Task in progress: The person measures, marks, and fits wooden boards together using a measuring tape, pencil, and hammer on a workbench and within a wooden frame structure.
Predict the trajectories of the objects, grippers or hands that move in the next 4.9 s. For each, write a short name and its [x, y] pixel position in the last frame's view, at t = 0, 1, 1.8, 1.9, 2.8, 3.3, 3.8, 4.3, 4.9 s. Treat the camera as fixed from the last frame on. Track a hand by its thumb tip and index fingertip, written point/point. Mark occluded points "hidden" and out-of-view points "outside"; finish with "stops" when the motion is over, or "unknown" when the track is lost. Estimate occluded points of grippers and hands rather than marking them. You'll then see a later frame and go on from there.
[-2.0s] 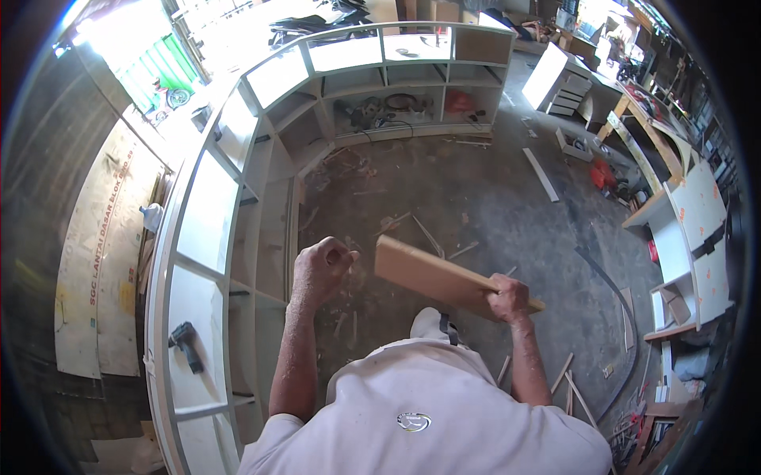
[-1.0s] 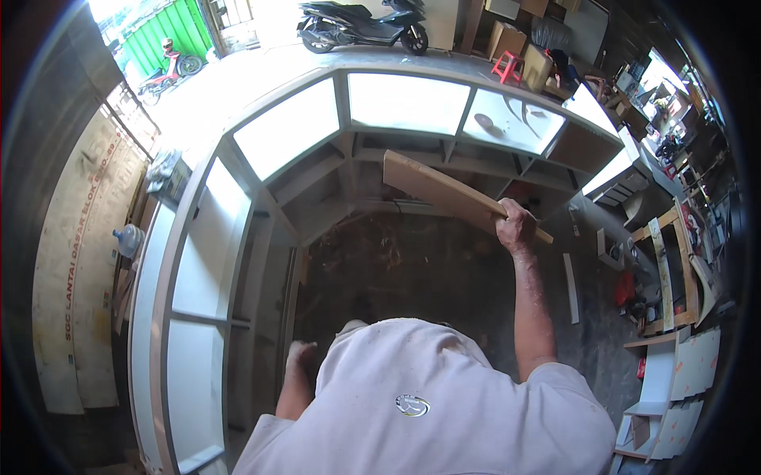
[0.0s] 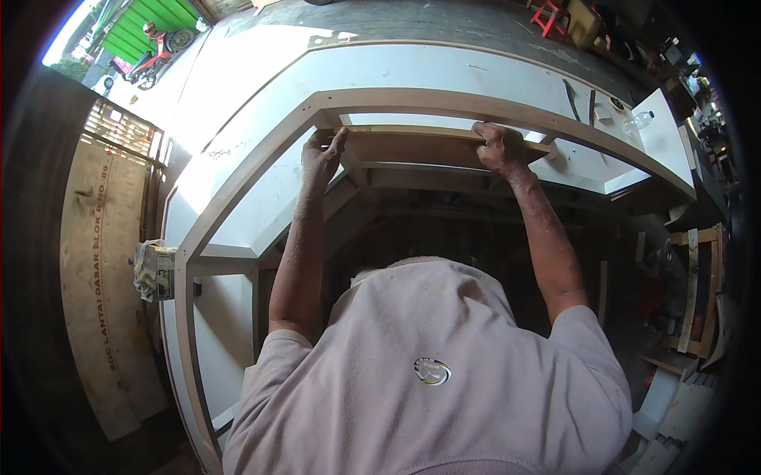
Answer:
rectangular plywood panel with pale edging: [434, 147] [443, 145] [448, 139] [449, 137] [441, 142] [442, 143] [439, 145] [449, 145] [446, 144]
left hand: [345, 129]/[340, 133] [343, 126]/[336, 129] [336, 122]/[335, 126] [338, 123]/[337, 126] [340, 138]/[339, 128] [340, 137]/[341, 127] [334, 142]/[335, 130] [338, 136]/[341, 126] [333, 134]/[330, 127]
right hand: [487, 144]/[479, 131] [529, 163]/[535, 151] [526, 155]/[531, 152] [529, 155]/[532, 153] [533, 155]/[534, 153] [534, 155]/[534, 152] [527, 157]/[527, 152] [528, 158]/[529, 154] [516, 162]/[522, 154]

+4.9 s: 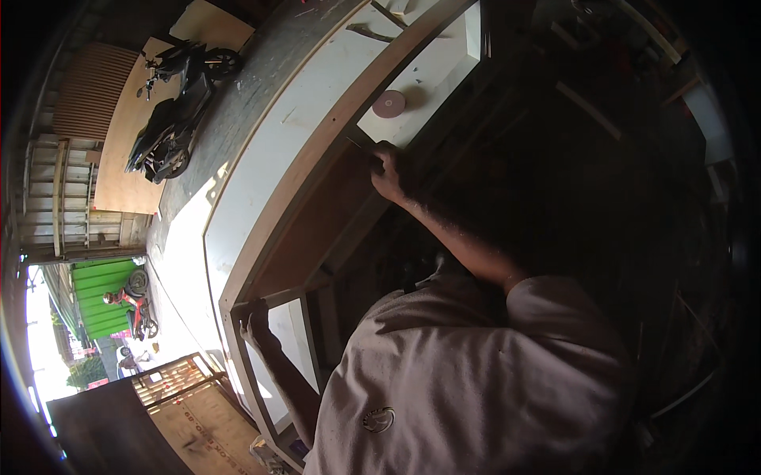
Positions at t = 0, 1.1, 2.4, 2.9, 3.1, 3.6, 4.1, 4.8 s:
rectangular plywood panel with pale edging: [315, 226] [326, 269] outside outside outside outside outside hidden
left hand: [257, 304]/[253, 299] [288, 331]/[287, 329] unknown
right hand: [372, 163]/[369, 150] [379, 186]/[388, 174] outside outside outside outside outside unknown

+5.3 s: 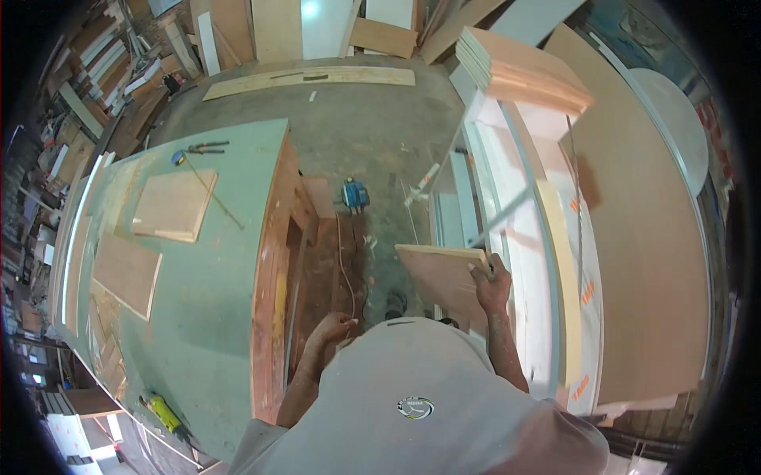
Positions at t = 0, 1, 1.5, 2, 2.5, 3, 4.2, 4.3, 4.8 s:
rectangular plywood panel with pale edging: [447, 283] [338, 53] [259, 67] [217, 98] [169, 118] [143, 153] [124, 185] stops
left hand: [357, 321]/[350, 322] [328, 47]/[320, 58] [249, 64]/[249, 70] [207, 100]/[208, 106] [166, 116]/[169, 124] [148, 140]/[153, 151] [102, 198]/[107, 202] [96, 205]/[101, 212] [95, 230]/[100, 238]
right hand: [474, 267]/[486, 269] [385, 11]/[384, 15] [333, 26]/[335, 28] [284, 60]/[286, 60] [228, 80]/[231, 80] [141, 122]/[143, 123] [88, 223]/[86, 228] stops

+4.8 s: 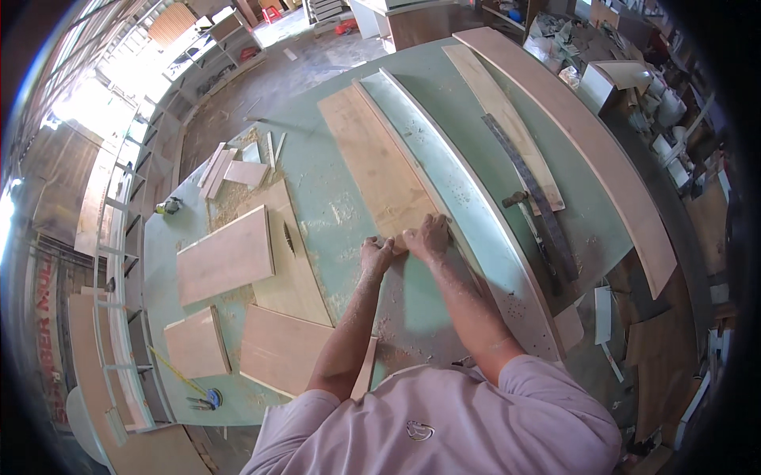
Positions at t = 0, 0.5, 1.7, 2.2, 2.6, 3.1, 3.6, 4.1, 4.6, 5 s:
rectangular plywood panel with pale edging: [300, 354] [300, 354] [300, 354] [300, 354] [300, 354] [318, 346] [308, 357] [382, 308] [390, 298] [392, 296]
long wide tan board: [378, 164] [376, 171] [409, 260] stops
long narrow pale plank: [509, 119] [509, 119] [509, 119] [509, 129] [516, 131] [452, 218] [445, 243] [455, 243] [456, 238] [451, 242]
left hand: [389, 241]/[372, 240] [384, 241]/[372, 242] [393, 330]/[388, 332] [394, 339]/[386, 340] [333, 343]/[331, 343] [274, 370]/[277, 375] [267, 372]/[275, 364] [358, 346]/[368, 347] [383, 331]/[395, 343] [356, 343]/[354, 353]
right hand: [407, 231]/[429, 215] [414, 241]/[429, 222] [574, 203]/[592, 195] [536, 197]/[547, 189] [548, 205]/[555, 201] [506, 321]/[519, 322] [498, 333]/[508, 329] [507, 336]/[514, 332] stops

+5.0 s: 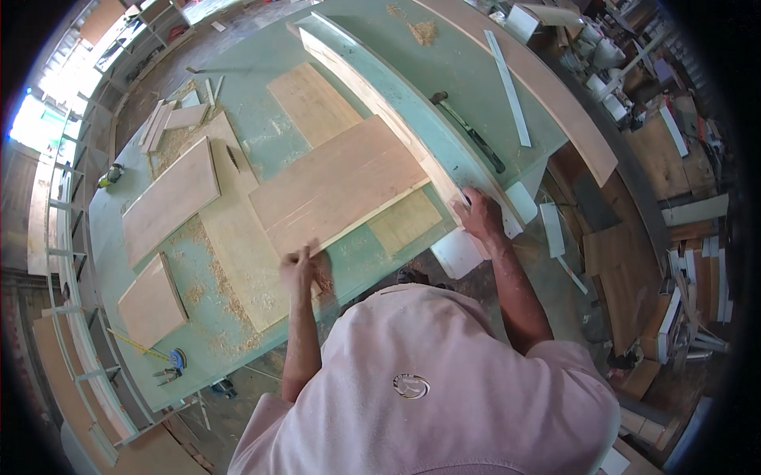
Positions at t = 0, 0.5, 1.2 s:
left hand: [310, 243]/[309, 258] [304, 245]/[283, 253] [304, 242]/[283, 250]
right hand: [457, 205]/[468, 201] [450, 182]/[456, 171] [382, 193]/[387, 175]

